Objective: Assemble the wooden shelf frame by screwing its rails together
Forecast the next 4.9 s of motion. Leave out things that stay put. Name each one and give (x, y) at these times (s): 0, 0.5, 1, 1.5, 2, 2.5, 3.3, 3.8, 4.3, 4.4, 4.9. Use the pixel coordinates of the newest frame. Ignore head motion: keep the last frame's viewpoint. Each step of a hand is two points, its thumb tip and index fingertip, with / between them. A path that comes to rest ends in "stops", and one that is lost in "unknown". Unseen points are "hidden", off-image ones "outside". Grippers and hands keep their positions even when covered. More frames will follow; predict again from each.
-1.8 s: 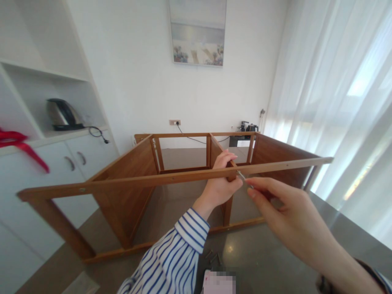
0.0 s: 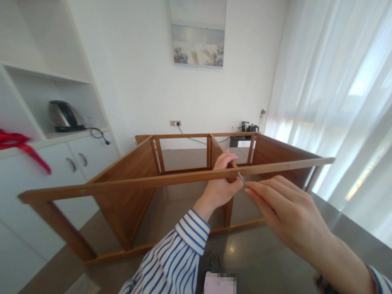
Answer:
right hand: (254, 196)/(247, 191) (246, 187)/(243, 187) (247, 195)/(242, 190) (250, 186)/(246, 183) (256, 197)/(250, 188) (251, 194)/(248, 189) (247, 198)/(237, 187) (247, 191)/(242, 191) (250, 188)/(244, 187) (252, 193)/(246, 188) (253, 194)/(246, 189)

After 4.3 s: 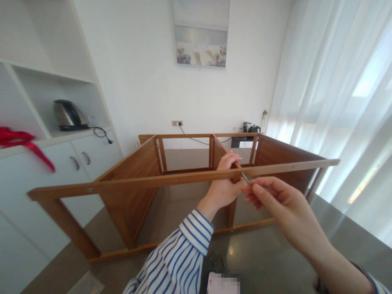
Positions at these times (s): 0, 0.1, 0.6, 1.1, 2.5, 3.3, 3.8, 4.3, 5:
right hand: (256, 189)/(249, 188) (257, 194)/(251, 189) (259, 195)/(252, 190) (253, 186)/(245, 183) (262, 185)/(259, 183) (264, 198)/(252, 189) (252, 188)/(246, 180) (252, 190)/(251, 185) (251, 181)/(251, 179)

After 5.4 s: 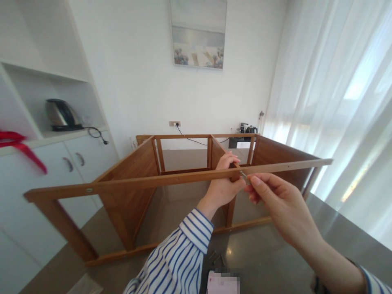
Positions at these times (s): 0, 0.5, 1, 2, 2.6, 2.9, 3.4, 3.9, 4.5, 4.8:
right hand: (250, 182)/(246, 184) (253, 191)/(253, 188) (254, 188)/(259, 199) (249, 180)/(258, 192) (245, 180)/(257, 194) (248, 182)/(258, 196) (250, 180)/(258, 195) (247, 179)/(258, 196) (250, 176)/(251, 193) (249, 174)/(250, 193)

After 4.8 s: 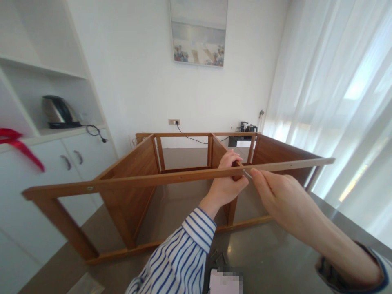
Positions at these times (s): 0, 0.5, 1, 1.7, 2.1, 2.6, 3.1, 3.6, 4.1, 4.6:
wooden shelf frame: (216, 154) (218, 153) (217, 153) (221, 153) (225, 152) (231, 162) (227, 170) (228, 170) (232, 165) (235, 159)
metal hex key: (248, 175) (246, 173) (248, 174) (259, 218) (255, 229) (259, 228) hidden hidden hidden hidden
small metal screw: (243, 171) (244, 171) (243, 171) (251, 119) stops
left hand: (243, 177)/(244, 163) (243, 177)/(244, 163) (243, 177)/(244, 163) (242, 176)/(246, 165) (245, 174)/(247, 162) (241, 200)/(232, 173) (224, 236)/(221, 231) (223, 229)/(221, 227) (231, 230)/(222, 218) (235, 210)/(226, 207)
right hand: (254, 173)/(254, 191) (252, 177)/(257, 195) (254, 176)/(261, 195) (267, 223)/(271, 235) (266, 228)/(268, 238) (268, 233)/(269, 233) (247, 227)/(247, 228) (242, 229)/(236, 218) (246, 219)/(240, 210) (252, 210)/(246, 198)

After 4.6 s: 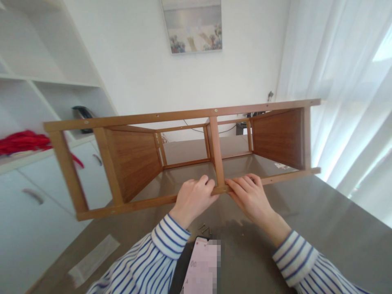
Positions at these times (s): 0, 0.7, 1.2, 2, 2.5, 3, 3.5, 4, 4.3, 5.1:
right hand: (230, 192)/(227, 182) (231, 189)/(228, 183) (231, 188)/(228, 182) (231, 189)/(227, 180) (234, 188)/(227, 178) (235, 191)/(227, 178) (231, 218)/(226, 219) (212, 235)/(210, 237) (212, 233)/(214, 236) (236, 201)/(230, 196)

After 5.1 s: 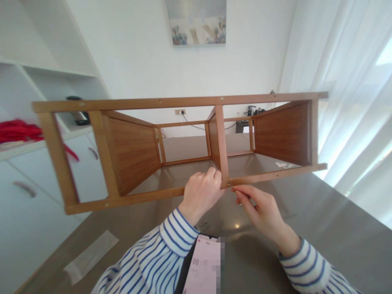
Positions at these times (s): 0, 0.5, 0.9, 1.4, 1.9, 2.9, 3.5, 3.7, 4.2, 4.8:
metal hex key: (241, 205) (241, 205) (241, 205) (241, 205) (241, 205) (241, 205) (241, 205) (241, 205) (245, 206) (256, 201)
right hand: (241, 197)/(234, 192) (236, 191)/(230, 187) (234, 190)/(231, 188) (234, 190)/(232, 188) (234, 190)/(232, 189) (234, 191)/(230, 188) (231, 191)/(232, 188) (239, 192)/(239, 189) (255, 212)/(251, 210) (264, 210)/(258, 214)

